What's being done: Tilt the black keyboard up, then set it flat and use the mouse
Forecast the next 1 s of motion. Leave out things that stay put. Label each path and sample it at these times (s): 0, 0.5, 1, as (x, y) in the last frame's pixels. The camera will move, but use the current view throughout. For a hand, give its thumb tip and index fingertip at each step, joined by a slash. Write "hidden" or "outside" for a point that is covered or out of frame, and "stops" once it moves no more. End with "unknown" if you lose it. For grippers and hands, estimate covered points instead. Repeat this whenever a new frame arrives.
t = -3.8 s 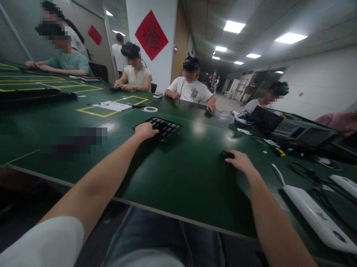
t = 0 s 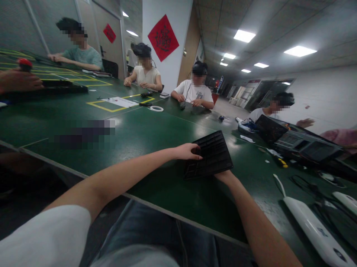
black keyboard: (209, 155) (174, 123) (157, 129)
left hand: (201, 159)/(201, 152) (169, 127)/(162, 127) (162, 130)/(153, 131)
right hand: (207, 155)/(201, 149) (231, 161)/(231, 155) (229, 165)/(229, 160)

